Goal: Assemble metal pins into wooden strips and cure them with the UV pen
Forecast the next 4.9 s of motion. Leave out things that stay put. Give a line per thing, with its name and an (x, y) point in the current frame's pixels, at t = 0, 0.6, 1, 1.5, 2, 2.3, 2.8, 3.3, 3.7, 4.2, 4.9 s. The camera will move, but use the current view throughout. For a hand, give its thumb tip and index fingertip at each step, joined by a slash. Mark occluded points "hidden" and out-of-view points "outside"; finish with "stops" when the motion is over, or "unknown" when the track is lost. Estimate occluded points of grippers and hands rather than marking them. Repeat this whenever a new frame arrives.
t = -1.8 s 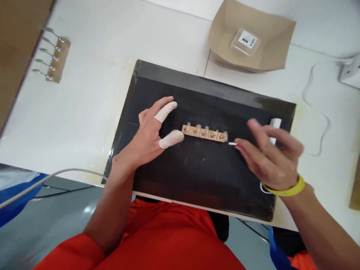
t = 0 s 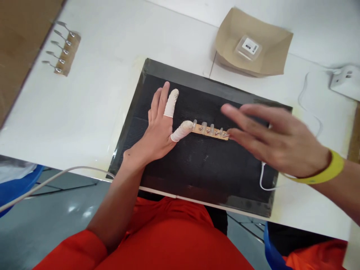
small white stick: (236, 128) (229, 122) (227, 130) (224, 139) (237, 143) (238, 140) (239, 136) (236, 132) (229, 132) (235, 123) (230, 141)
right hand: (236, 134)/(230, 131) (228, 128)/(228, 123) unknown

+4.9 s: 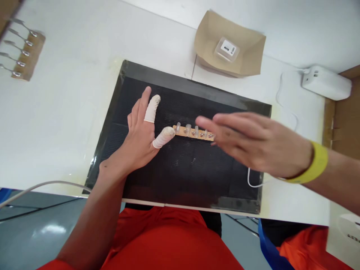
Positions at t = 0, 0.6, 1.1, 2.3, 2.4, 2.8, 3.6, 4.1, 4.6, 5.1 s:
small white stick: (213, 143) (217, 138) (213, 148) (218, 136) (224, 127) (221, 149) (219, 145) (215, 149) (208, 144) (214, 140)
left hand: (171, 135)/(161, 93) (175, 135)/(162, 94) (174, 134)/(162, 94) (174, 133)/(160, 91) (173, 133)/(159, 91) (174, 131)/(158, 90) (173, 130)/(158, 92) (176, 134)/(159, 91) (175, 131)/(159, 91) (173, 128)/(157, 91)
right hand: (221, 132)/(215, 127) (221, 135)/(216, 129) (221, 137)/(216, 130) (225, 134)/(215, 132) (226, 134)/(220, 131) (230, 140)/(231, 139) (230, 138)/(223, 137) (225, 141)/(220, 139) (220, 137)/(217, 135) (220, 140)/(215, 141)

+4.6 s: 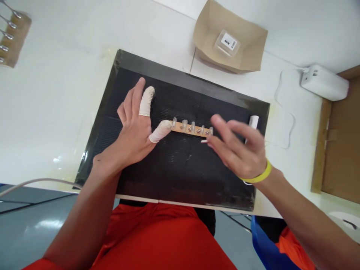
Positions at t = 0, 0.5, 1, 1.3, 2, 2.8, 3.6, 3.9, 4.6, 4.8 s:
small white stick: (204, 141) (210, 137) (214, 121) (213, 119) (198, 141) (217, 146) (211, 136) (205, 124) (225, 135) (215, 140)
right hand: (216, 135)/(213, 132) (216, 138)/(212, 137) (212, 130)/(205, 126) (210, 129)/(203, 127) (212, 136)/(206, 136) (230, 138)/(227, 134) (218, 132)/(219, 130) (205, 128)/(203, 127) (226, 136)/(230, 133) (226, 135)/(228, 131)

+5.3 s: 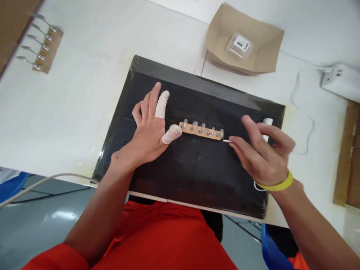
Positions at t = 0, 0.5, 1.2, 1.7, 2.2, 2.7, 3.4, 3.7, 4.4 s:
small white stick: (227, 141) (216, 142) (230, 124) (240, 136) (246, 125) (229, 115) (199, 139) (204, 140) (217, 143)
right hand: (236, 137)/(238, 133) (230, 135)/(228, 133) (230, 131)/(225, 128) (243, 137)/(241, 132) (244, 132)/(242, 127) (224, 128)/(220, 121) (216, 133)/(209, 130) unknown

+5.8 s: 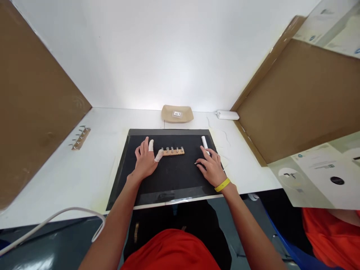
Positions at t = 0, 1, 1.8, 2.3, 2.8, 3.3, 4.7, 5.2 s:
small white stick: (196, 164) (197, 154) stops
white corded UV pen: (205, 144) (205, 144) (205, 144) (205, 144) (205, 144) (204, 144) (230, 169) (242, 174)
left hand: (159, 149)/(152, 140) (159, 149)/(152, 140) (157, 149)/(151, 140) (146, 150)/(148, 143) (155, 156)/(154, 146) (148, 154)/(146, 144) (230, 161)/(226, 174) (236, 168)/(228, 168)
right hand: (199, 163)/(197, 162) (196, 153)/(194, 148) (197, 155)/(196, 153) (198, 156)/(199, 142) (177, 159)/(190, 142) (200, 144)/(208, 137) (239, 174)/(236, 177) (248, 172)/(263, 181)

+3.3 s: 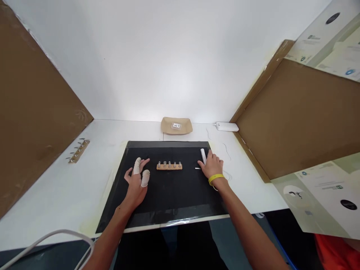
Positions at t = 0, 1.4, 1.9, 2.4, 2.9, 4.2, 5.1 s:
white corded UV pen: (204, 157) (242, 196) (255, 200) (240, 185) hidden (225, 180) (220, 188)
left hand: (146, 169)/(145, 158) (230, 181)/(227, 196) (237, 190)/(229, 189) (224, 179)/(224, 184) (235, 185)/(234, 190) (225, 170)/(222, 179) (157, 142)/(163, 142)
right hand: (200, 158)/(208, 150) (240, 197)/(237, 199) (249, 195)/(267, 205) (247, 191)/(239, 188) (242, 189)/(252, 195) (230, 199)/(233, 190) (208, 190)/(208, 186)

